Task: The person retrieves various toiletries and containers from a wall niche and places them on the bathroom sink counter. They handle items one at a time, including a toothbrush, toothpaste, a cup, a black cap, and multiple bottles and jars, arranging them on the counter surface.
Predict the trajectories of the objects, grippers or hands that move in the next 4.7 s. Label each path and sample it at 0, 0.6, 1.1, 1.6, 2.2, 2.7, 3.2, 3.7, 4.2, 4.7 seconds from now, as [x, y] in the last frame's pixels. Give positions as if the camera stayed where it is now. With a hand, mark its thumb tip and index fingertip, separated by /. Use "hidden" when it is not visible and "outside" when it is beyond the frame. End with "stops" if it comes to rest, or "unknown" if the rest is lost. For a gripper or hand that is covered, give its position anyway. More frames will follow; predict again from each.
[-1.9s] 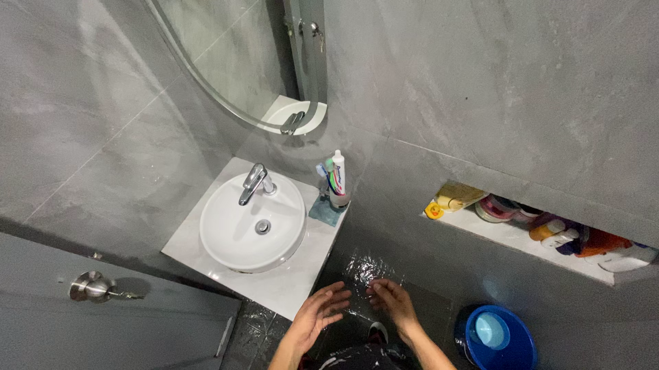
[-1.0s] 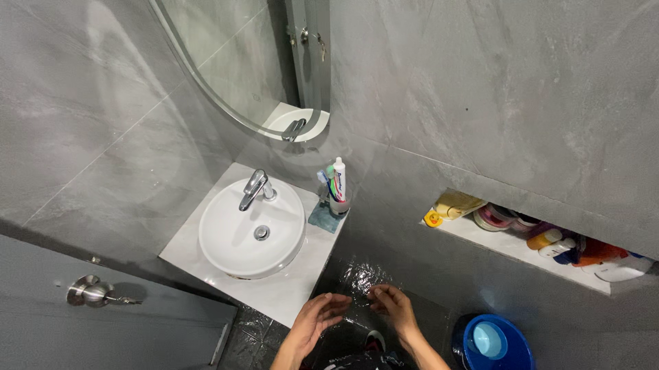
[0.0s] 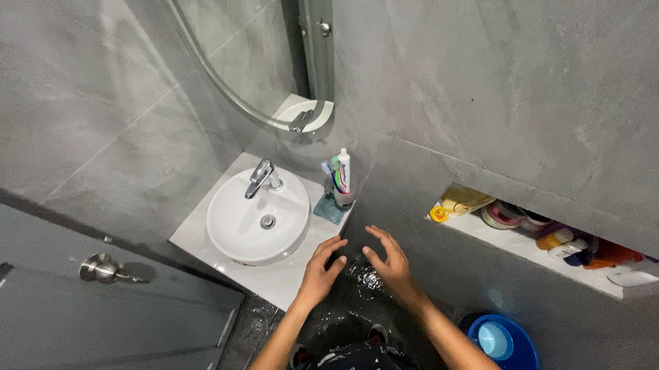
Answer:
blue toothbrush: [333, 178] [333, 178] [333, 178] [333, 178] [323, 174] [324, 232] [329, 237] [315, 227] [318, 222] [318, 215]
teal cloth: [328, 210] [328, 210] [328, 210] [328, 210] [328, 210] [328, 210] [328, 210] [327, 195] [333, 211] [328, 226]
left hand: [344, 260]/[344, 241] [338, 281]/[341, 272] [335, 285]/[339, 283] [333, 224]/[335, 216] [316, 163]/[313, 159] [318, 220]/[315, 215] [323, 260]/[320, 250] [318, 255]/[316, 243] [324, 254]/[321, 233] [322, 246]/[324, 225]
right hand: [367, 251]/[369, 230] [387, 271]/[385, 257] [399, 279]/[395, 274] [366, 235]/[367, 222] [345, 189]/[354, 167] [325, 245]/[328, 236] [325, 242]/[331, 239] [324, 208]/[326, 196] [339, 233]/[341, 222] [337, 244]/[338, 237]

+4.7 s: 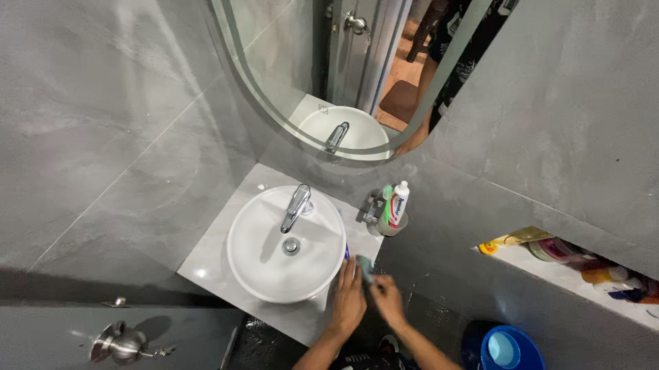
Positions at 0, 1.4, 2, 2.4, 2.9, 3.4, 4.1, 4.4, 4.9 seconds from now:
green toothbrush: [387, 206] [379, 208] [347, 226] [355, 250] [350, 240] stops
toothpaste tube: [397, 206] [394, 211] [411, 217] [429, 282] [405, 298] [362, 252] [355, 249] stops
teal cloth: [366, 269] [346, 296] stops
frosted cup: [392, 223] [392, 223] [392, 223] [392, 223] [392, 223] [392, 223] [392, 223] [390, 228] [374, 233]
left hand: [357, 291]/[357, 265] [381, 218]/[376, 209] [353, 242]/[348, 232] [361, 276]/[360, 261] [364, 274]/[358, 253] [367, 294]/[365, 278] [367, 291]/[368, 284] [367, 266]/[371, 258] [375, 262]/[353, 223]
right hand: [370, 284]/[369, 274] [392, 219]/[396, 207] [414, 225]/[415, 219] [430, 273]/[423, 272] [402, 304]/[400, 287] [366, 264]/[367, 247] [400, 280]/[403, 263] [385, 244]/[408, 214] [366, 252]/[385, 219]

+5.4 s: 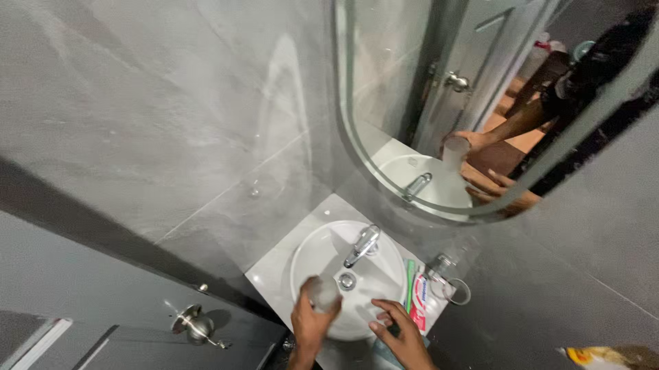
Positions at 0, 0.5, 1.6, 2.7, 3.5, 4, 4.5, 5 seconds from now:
frosted cup: [324, 294] [319, 214] [328, 203] stops
small yellow container: [579, 356] hidden hidden [577, 357] [465, 293] [449, 305] [434, 287] [434, 287]
left hand: [343, 297]/[314, 274] [328, 221]/[311, 201] [313, 239]/[305, 224] outside [443, 357]/[430, 341] [413, 358]/[412, 350] [417, 362]/[416, 355] outside
right hand: [372, 327]/[373, 304] [397, 329]/[399, 314] [441, 357]/[447, 344] [568, 364]/[582, 348] [462, 307]/[473, 289] [447, 313]/[453, 301] [446, 342]/[456, 322] outside

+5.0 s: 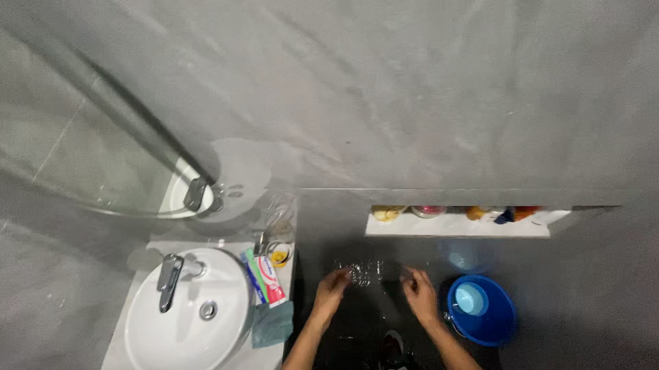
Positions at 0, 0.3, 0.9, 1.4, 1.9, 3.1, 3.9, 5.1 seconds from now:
yellow and white pouch: [388, 213] [388, 213] [388, 213] [388, 204] [407, 237] outside [75, 363] [101, 282]
left hand: [348, 276]/[350, 271] [366, 238]/[364, 229] [379, 236]/[378, 229] [379, 238]/[377, 233] [394, 254]/[375, 233] outside [58, 367]/[65, 360] [276, 307]/[276, 299]
right hand: [404, 279]/[407, 267] [410, 231]/[415, 216] [409, 193]/[411, 200] [401, 198]/[397, 204] [427, 244]/[417, 250] [260, 362]/[265, 369] outside/[133, 357] [293, 297]/[291, 292]

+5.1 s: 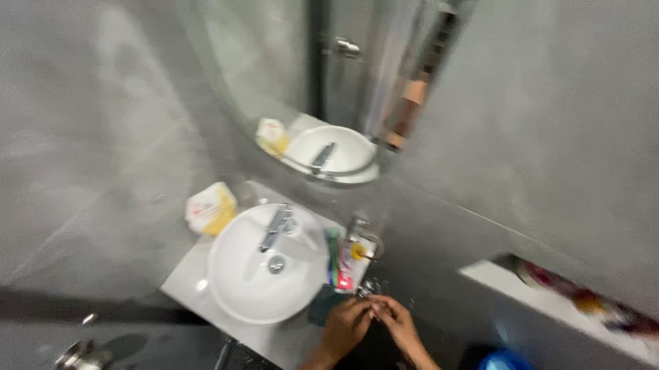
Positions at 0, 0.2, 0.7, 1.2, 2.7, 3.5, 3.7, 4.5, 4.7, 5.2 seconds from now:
black bowl with brush: hidden hidden hidden hidden [633, 321] [513, 333] [452, 325] [326, 237] [322, 221] [328, 227]
left hand: [372, 313]/[372, 304] [426, 319]/[426, 310] [508, 318]/[504, 300] [509, 257]/[496, 244] [561, 308]/[542, 290] [480, 344]/[467, 318] [422, 338]/[412, 314] [315, 252]/[312, 242] [311, 235]/[310, 227] [306, 254]/[309, 249]
right hand: [376, 306]/[372, 299] [418, 321]/[413, 312] [539, 305]/[544, 291] [609, 319]/[613, 314] [593, 334]/[600, 322] [515, 338]/[507, 329] [461, 323]/[457, 316] [348, 247]/[350, 244] [342, 239]/[344, 231] [348, 272]/[348, 258]

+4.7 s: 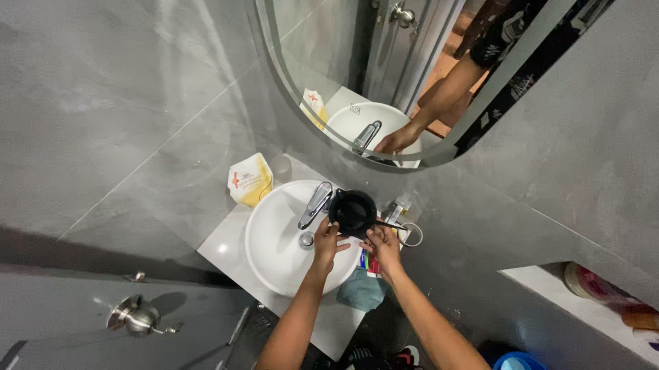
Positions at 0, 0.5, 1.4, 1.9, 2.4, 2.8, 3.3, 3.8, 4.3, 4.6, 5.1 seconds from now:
pink jar with white lid: [590, 282] [590, 282] [590, 282] [580, 292] [570, 302] [585, 311] [512, 317] [387, 340] [320, 331] [265, 310] [236, 255]
left hand: [338, 224]/[336, 215] [331, 242]/[333, 238] [535, 334]/[523, 324] [544, 289]/[549, 283] [553, 296]/[550, 285] [584, 313]/[545, 291] [508, 329]/[480, 293] [376, 350]/[361, 326] [317, 340]/[304, 327] [260, 321]/[252, 323] [236, 258]/[230, 261]
right hand: [369, 231]/[372, 223] [373, 266]/[374, 252] [543, 332]/[549, 318] [600, 297]/[628, 292] [591, 300]/[626, 296] [563, 328]/[623, 309] [531, 323]/[518, 289] [397, 365]/[394, 313] [332, 339]/[333, 308] [314, 333]/[311, 317] [278, 278]/[273, 273]

